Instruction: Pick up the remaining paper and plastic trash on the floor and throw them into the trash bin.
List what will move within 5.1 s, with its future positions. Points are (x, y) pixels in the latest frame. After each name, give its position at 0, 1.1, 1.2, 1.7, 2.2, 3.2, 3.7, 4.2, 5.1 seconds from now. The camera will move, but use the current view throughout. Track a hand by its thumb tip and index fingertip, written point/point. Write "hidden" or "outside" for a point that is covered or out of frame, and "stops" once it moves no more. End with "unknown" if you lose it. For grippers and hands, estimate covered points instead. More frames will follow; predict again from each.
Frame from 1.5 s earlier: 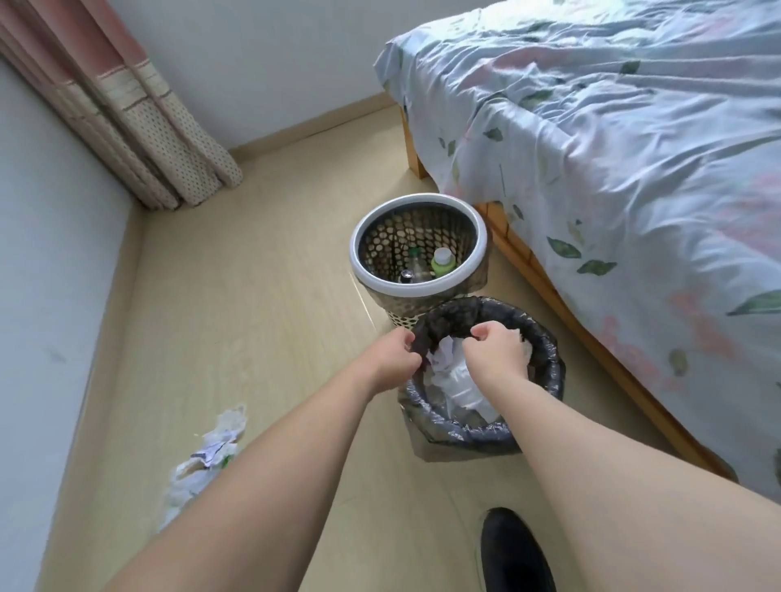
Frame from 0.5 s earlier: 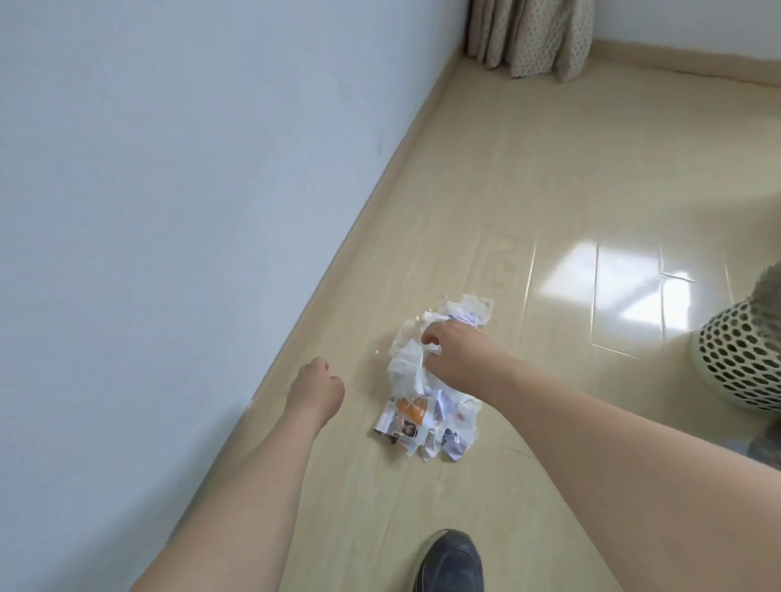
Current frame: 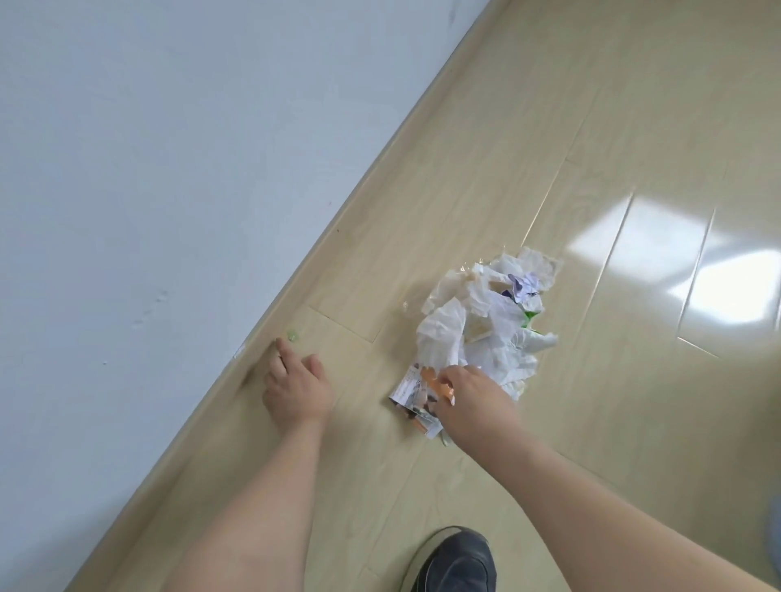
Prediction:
orange and white snack packet: (421, 398) (410, 395) (409, 394) (397, 386) (401, 401) (707, 435) outside outside outside
tiny pale green scrap: (292, 334) (325, 335) (329, 337) (327, 335) (327, 336) (710, 462) outside hidden hidden
left hand: (309, 360)/(278, 344) (321, 341)/(318, 339) (326, 339)/(323, 340) (320, 343)/(319, 341) (319, 340)/(319, 340) (505, 366)/(513, 372) outside outside (604, 402)/(619, 418)
right hand: (443, 394)/(436, 380) (430, 388)/(423, 369) (425, 388)/(423, 370) (392, 384)/(409, 372) (418, 380)/(401, 362) outside outside outside outside/(764, 449)

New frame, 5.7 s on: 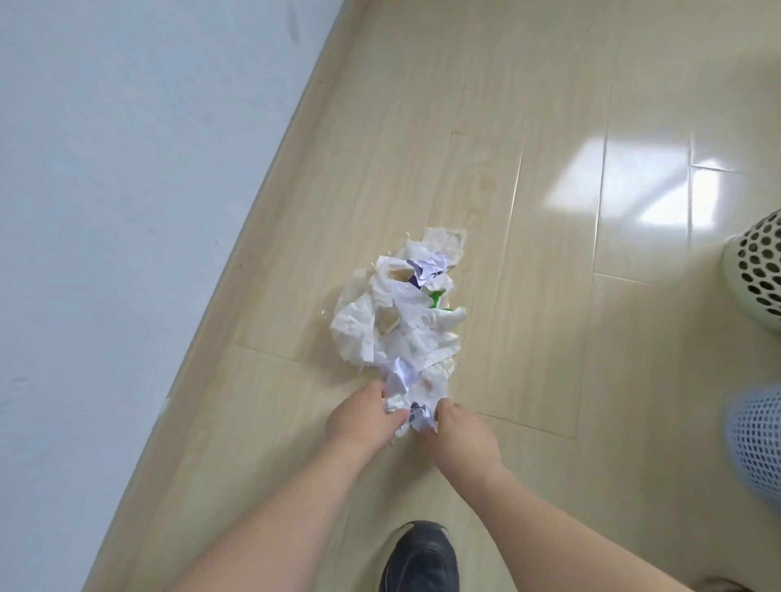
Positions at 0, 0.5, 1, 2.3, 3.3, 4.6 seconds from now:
torn white tissue: (398, 404) (391, 400) (394, 393) outside outside hidden
small crumpled blue and white wrapper: (422, 416) (422, 424) (423, 418) outside hidden hidden
white tissue strip: hidden hidden hidden hidden (584, 446) (560, 399)
left hand: (405, 409)/(390, 400) (377, 404)/(375, 402) (368, 398)/(372, 405) outside (563, 319)/(555, 328) (436, 460)/(437, 438)
right hand: (435, 419)/(440, 425) (437, 412)/(433, 412) (443, 433)/(437, 421) outside (696, 385)/(652, 338) (585, 419)/(587, 427)

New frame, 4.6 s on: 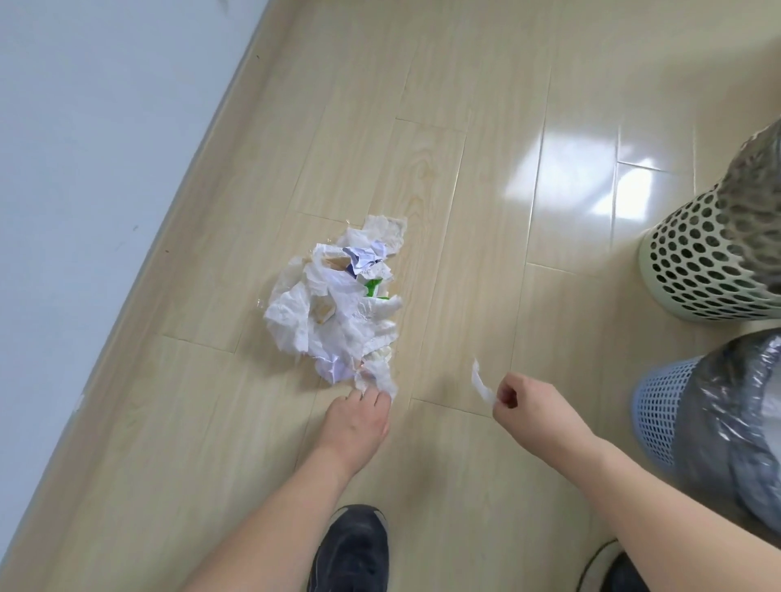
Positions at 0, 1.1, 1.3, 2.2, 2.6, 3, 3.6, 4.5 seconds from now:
white tissue strip: (481, 383) outside hidden hidden hidden hidden hidden hidden
stained tissue piece: (376, 377) (698, 321) outside hidden hidden hidden hidden hidden
crumpled lavender paper: (332, 367) (332, 367) (332, 367) (332, 367) (332, 367) (330, 365) (319, 396) outside
small red and blue wrapper: hidden (368, 373) (368, 373) (368, 373) (368, 373) (368, 373) (366, 396) outside
left hand: (370, 446)/(371, 424) outside outside (744, 303)/(743, 301) (313, 333)/(326, 342) (338, 360)/(320, 375) (319, 407)/(314, 410) outside
right hand: (505, 402)/(506, 409) outside outside outside (446, 363)/(436, 341) (375, 379)/(384, 390) (376, 403)/(379, 406) outside

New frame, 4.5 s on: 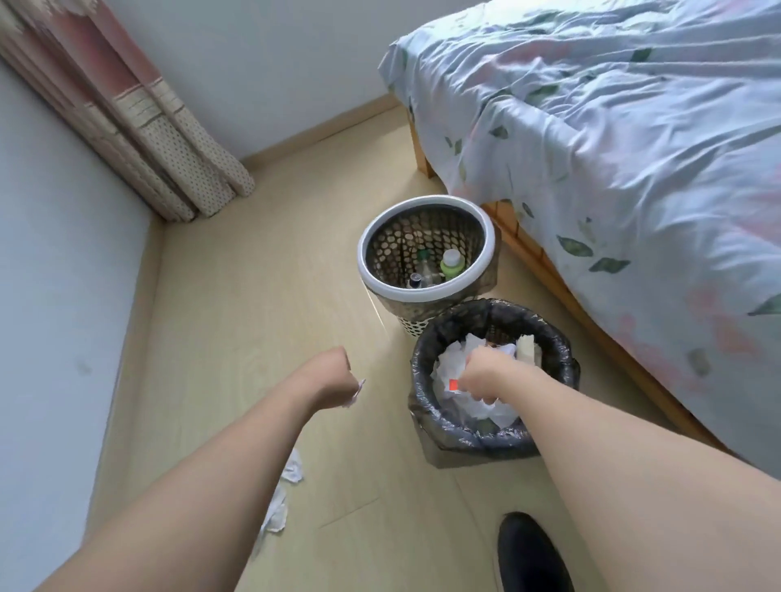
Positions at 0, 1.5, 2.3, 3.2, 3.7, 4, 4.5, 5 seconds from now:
crumpled lavender paper: (356, 391) hidden (463, 412) stops
small white tissue wad: (276, 510) (276, 510) (288, 463) hidden hidden hidden hidden hidden
thin white tissue piece: hidden (240, 513) (216, 523) hidden hidden hidden hidden hidden
left hand: (342, 385)/(348, 385) (246, 530)/(237, 528) (204, 538)/(210, 544) (445, 378)/(445, 377) (227, 441)/(233, 450) (148, 555)/(151, 568) (220, 563)/(212, 573) (240, 545)/(236, 566)
right hand: (471, 384)/(472, 393) (293, 475)/(294, 467) (302, 465)/(302, 470) (503, 360)/(502, 348) (336, 429)/(338, 415) (260, 507)/(266, 497) (283, 515)/(287, 510) (292, 521)/(304, 527)

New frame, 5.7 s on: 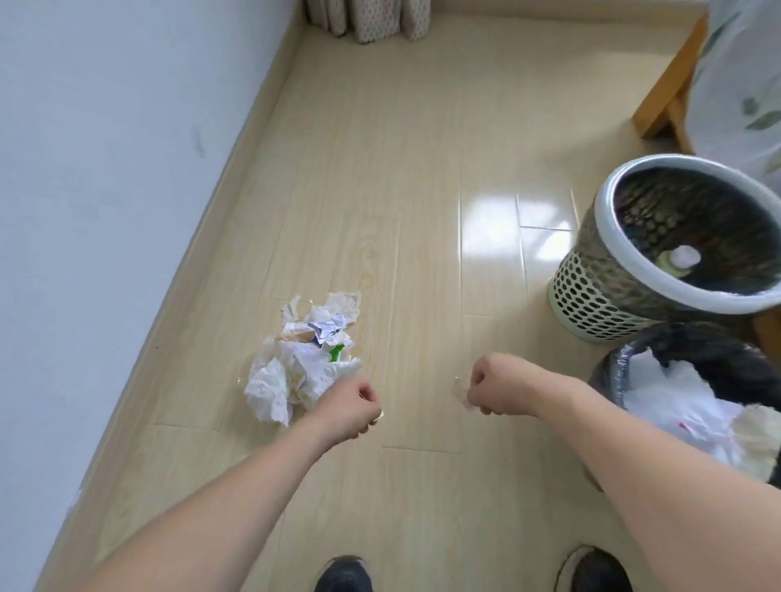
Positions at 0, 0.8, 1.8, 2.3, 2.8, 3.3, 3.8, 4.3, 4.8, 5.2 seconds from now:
large crumpled white tissue: (267, 391) (267, 391) (272, 391) (272, 390) (254, 386) (309, 333) (654, 324) (656, 405) (671, 400) (671, 400)
flat white tissue sheet: hidden hidden (345, 383) (361, 367) (385, 385) (456, 359) (716, 385) (716, 433) (731, 432) (731, 432)
tiny dark wrapper: hidden hidden hidden hidden hidden (442, 365) (464, 401) stops
left hand: (367, 412)/(372, 411) (602, 393)/(622, 406) (254, 398)/(251, 403) (255, 387)/(257, 405) (213, 401)/(217, 411) (253, 313)/(251, 335) outside (754, 395)/(759, 403) (448, 332)/(456, 338) (388, 354)/(392, 357)
right hand: (480, 397)/(481, 410) (753, 434)/(732, 409) (356, 368)/(357, 367) (369, 365)/(374, 372) (389, 367)/(391, 371) (521, 365)/(519, 374) outside outside (615, 384)/(587, 361) (481, 396)/(471, 386)

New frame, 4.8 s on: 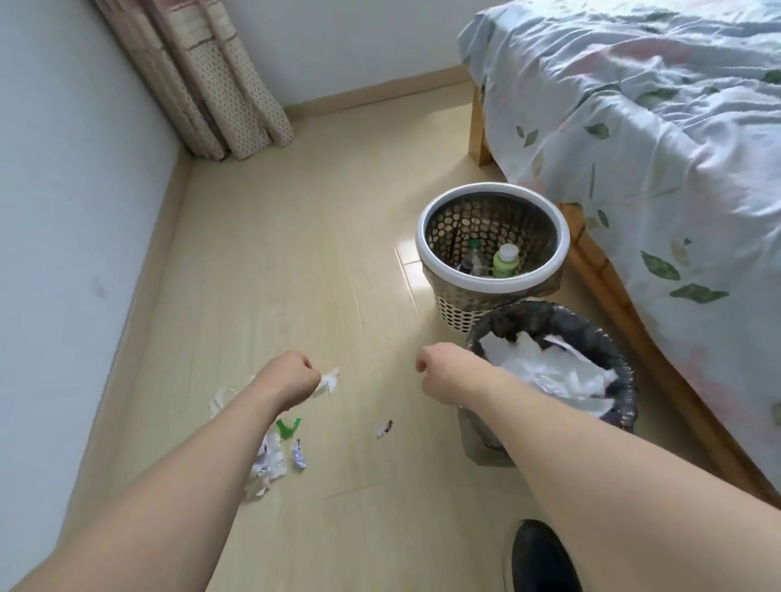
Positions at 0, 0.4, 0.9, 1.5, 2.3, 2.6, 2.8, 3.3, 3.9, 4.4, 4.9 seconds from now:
small white tissue scrap: (331, 380) (331, 380) (362, 369) (422, 349) hidden hidden hidden hidden hidden hidden hidden
curled white tissue scrap: (309, 381) (309, 381) (309, 381) (309, 381) (309, 381) (309, 381) (307, 379) (337, 390) (480, 346) hidden hidden
bright green plastic wrapper: (287, 428) (287, 428) (287, 428) (287, 428) (287, 428) (287, 428) (287, 428) (335, 397) (425, 339) (528, 375) (528, 375)
left hand: (302, 379)/(310, 382) (297, 414)/(304, 415) (329, 381)/(329, 380) (414, 351)/(413, 349) (289, 357)/(302, 360) (298, 384)/(302, 377) (294, 387)/(296, 378) (284, 429)/(290, 428) (410, 332)/(414, 326) (465, 331)/(477, 332) (259, 353)/(272, 344)
right hand: (433, 374)/(420, 363) (386, 421)/(378, 415) (382, 429)/(380, 431) (502, 350)/(501, 355) (398, 351)/(386, 343) (342, 371)/(331, 361) (320, 381)/(315, 372) (350, 395)/(345, 398) (495, 349)/(493, 349) (564, 360)/(546, 343) (379, 363)/(371, 337)

